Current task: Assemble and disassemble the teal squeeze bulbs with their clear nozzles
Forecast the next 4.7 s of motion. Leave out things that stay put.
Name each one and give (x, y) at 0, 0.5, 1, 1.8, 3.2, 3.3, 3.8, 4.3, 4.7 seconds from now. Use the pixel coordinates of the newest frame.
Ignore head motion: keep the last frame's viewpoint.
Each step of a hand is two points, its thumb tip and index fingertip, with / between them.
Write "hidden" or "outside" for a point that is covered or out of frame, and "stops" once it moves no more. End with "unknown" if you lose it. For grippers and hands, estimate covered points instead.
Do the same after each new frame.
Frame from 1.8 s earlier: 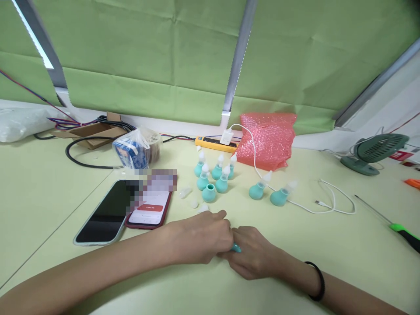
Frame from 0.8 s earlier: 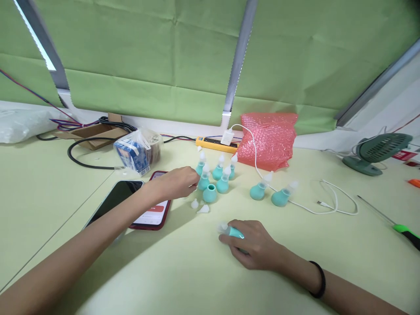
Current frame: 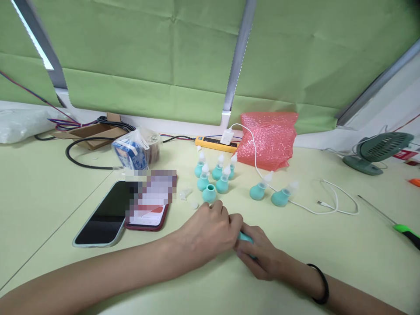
teal squeeze bulb: (245, 239) (249, 261) (238, 270) (243, 260) (239, 199) stops
teal squeeze bulb: (202, 183) (202, 183) (202, 183) (202, 183) (230, 221) (234, 233) (233, 235) (234, 246) (235, 243)
clear nozzle collar: (204, 174) (204, 174) (204, 174) (204, 174) (230, 191) (237, 211) (234, 220) (232, 218) (231, 217)
translucent cone nozzle tip: (205, 167) (205, 167) (205, 167) (205, 167) (228, 173) (236, 197) (235, 208) hidden hidden
left hand: (219, 228)/(224, 230) (221, 242)/(221, 250) (214, 265)/(208, 271) (194, 191)/(194, 189) (232, 192)/(239, 164) (239, 206)/(245, 189) (235, 211)/(240, 218) (213, 198)/(229, 204) (204, 193)/(205, 194)
right hand: (242, 247)/(231, 251) (240, 261)/(244, 264) (238, 280)/(244, 289) (239, 266)/(240, 268) (240, 249)/(244, 238) (238, 257)/(235, 244) (233, 243)/(227, 233) (236, 257)/(227, 236) (237, 255)/(227, 236)

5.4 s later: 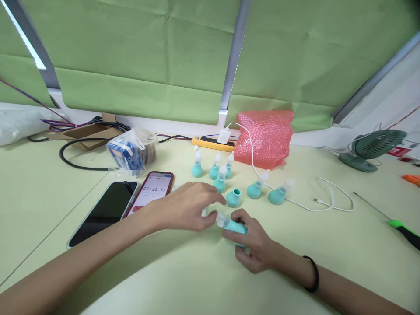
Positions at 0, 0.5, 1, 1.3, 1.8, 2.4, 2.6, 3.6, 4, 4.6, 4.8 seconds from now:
teal squeeze bulb: (236, 230) (242, 234) (239, 238) (241, 236) (235, 242) stops
clear nozzle collar: (222, 220) (228, 215) (227, 220) (228, 217) (219, 219) stops
left hand: (214, 211)/(221, 207) (220, 213)/(219, 216) (212, 213)/(213, 221) (211, 210)/(217, 217) (194, 186)/(195, 192) (191, 189)/(197, 195) (190, 189)/(199, 193) (159, 230)/(169, 222) (161, 221)/(174, 222) unknown
right hand: (242, 248)/(224, 239) (245, 249)/(228, 232) (247, 255)/(225, 236) (243, 250)/(227, 234) (243, 260)/(221, 239) (243, 260)/(221, 241) (243, 261)/(221, 241) (241, 258)/(220, 241) stops

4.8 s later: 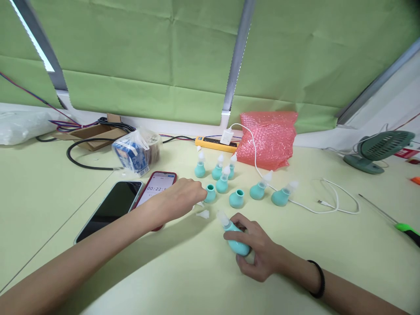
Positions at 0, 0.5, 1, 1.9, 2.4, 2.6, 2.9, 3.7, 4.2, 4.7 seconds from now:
teal squeeze bulb: (238, 242) (244, 247) (236, 252) (243, 261) (236, 275) (240, 261) (234, 209) (229, 225) (230, 212) (232, 207)
teal squeeze bulb: (222, 186) (222, 186) (222, 186) (222, 186) (222, 186) (222, 186) (222, 186) (222, 186) (221, 177) (246, 283)
clear nozzle collar: (224, 219) hidden hidden hidden (221, 272) (220, 246) hidden hidden (214, 207) (214, 207)
clear nozzle collar: (224, 177) (224, 177) (224, 177) (224, 177) (224, 177) (224, 177) (224, 177) (224, 177) (224, 166) (260, 247)
translucent cone nozzle tip: (226, 171) (226, 171) (226, 171) (226, 171) (226, 171) (226, 171) (226, 171) (226, 171) (226, 157) (269, 230)
left hand: (186, 194)/(191, 205) (223, 230)/(227, 225) (213, 243)/(215, 251) (217, 248)/(215, 253) (212, 264)/(208, 269) (206, 238)/(207, 243) (206, 205)/(204, 205) (227, 192)/(237, 177) (227, 178)/(235, 162) (271, 257)/(290, 242)
right hand: (244, 258)/(224, 242) (239, 251)/(233, 248) (234, 258)/(235, 268) (239, 263)/(236, 269) (238, 281)/(238, 289) (238, 274)/(237, 280) (232, 242)/(227, 210) (232, 231)/(225, 214) (235, 220)/(231, 214) unknown

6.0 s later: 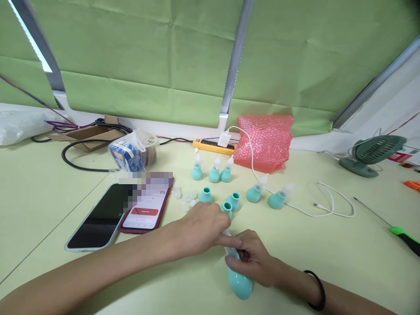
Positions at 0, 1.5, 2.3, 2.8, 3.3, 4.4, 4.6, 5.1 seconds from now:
teal squeeze bulb: (240, 281) (240, 282) (239, 280) (239, 279) (238, 273) (238, 272) (238, 273) (235, 239)
clear nozzle collar: (231, 250) (231, 251) (229, 244) (229, 243) (229, 242) (229, 242) (229, 243) (231, 233)
translucent cone nozzle tip: (227, 234) (226, 234) hidden hidden (211, 221) stops
left hand: (243, 244)/(213, 236) (231, 244)/(214, 226) (210, 185)/(198, 185) (199, 197)/(193, 196) (197, 295)/(194, 262) (147, 269)/(165, 252) (164, 251)/(172, 250) (211, 247)/(217, 242)
right hand: (228, 258)/(250, 262) (229, 259)/(249, 261) (228, 254)/(247, 260) (228, 255)/(244, 259) (230, 255)/(233, 262) (229, 254)/(236, 262) (229, 255)/(236, 262) (232, 242)/(221, 232)

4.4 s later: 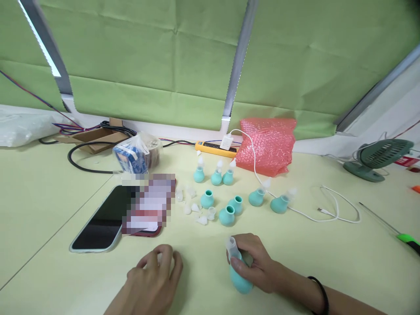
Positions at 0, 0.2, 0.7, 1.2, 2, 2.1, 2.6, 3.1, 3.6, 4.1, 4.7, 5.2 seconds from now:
teal squeeze bulb: (241, 277) (241, 278) (239, 243) (239, 252) (239, 254) (240, 254) (239, 257) (238, 259) (239, 255) (239, 254) (241, 251) (244, 253)
clear nozzle collar: (232, 247) (232, 248) (234, 237) (228, 255) (225, 249) (226, 249) (228, 257) (226, 261) (227, 254) (226, 254) (223, 246) (230, 245)
left hand: (150, 273)/(167, 255) (167, 254)/(174, 253) (214, 251)/(220, 246) (223, 261)/(233, 249) (225, 250)/(228, 250) (223, 248)/(227, 250) (224, 252)/(222, 260) (227, 254)/(219, 259) (224, 248)/(226, 247) (225, 250)/(222, 255) (217, 242)/(213, 249) (199, 221)/(201, 224)
right hand: (232, 258)/(239, 267) (232, 259)/(239, 267) (235, 247)/(224, 237) (229, 260)/(225, 253) (226, 255)/(223, 246) (227, 256)/(223, 245) (228, 264)/(222, 252) (227, 265)/(222, 255) (228, 258)/(224, 246) (226, 259)/(223, 247) (227, 251)/(225, 244) (230, 250)/(230, 241)

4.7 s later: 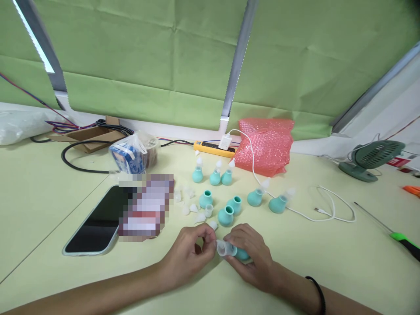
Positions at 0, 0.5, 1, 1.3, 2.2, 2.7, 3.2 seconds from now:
teal squeeze bulb: (241, 253) (245, 254) (234, 252) (232, 255) (240, 299) (245, 258) (252, 220)
clear nozzle collar: (224, 248) (231, 247) (218, 248) (215, 252) (219, 302) (216, 260) (218, 239)
left hand: (217, 243)/(214, 250) (199, 222)/(201, 226) (207, 232)/(214, 228) (221, 260)/(214, 254) outside/(220, 308) (217, 266)/(217, 260) (199, 241)/(215, 235)
right hand: (227, 253)/(225, 245) (230, 251)/(231, 243) (221, 254)/(215, 242) (219, 260)/(219, 252) outside/(235, 306) (234, 275)/(234, 258) (249, 217)/(246, 212)

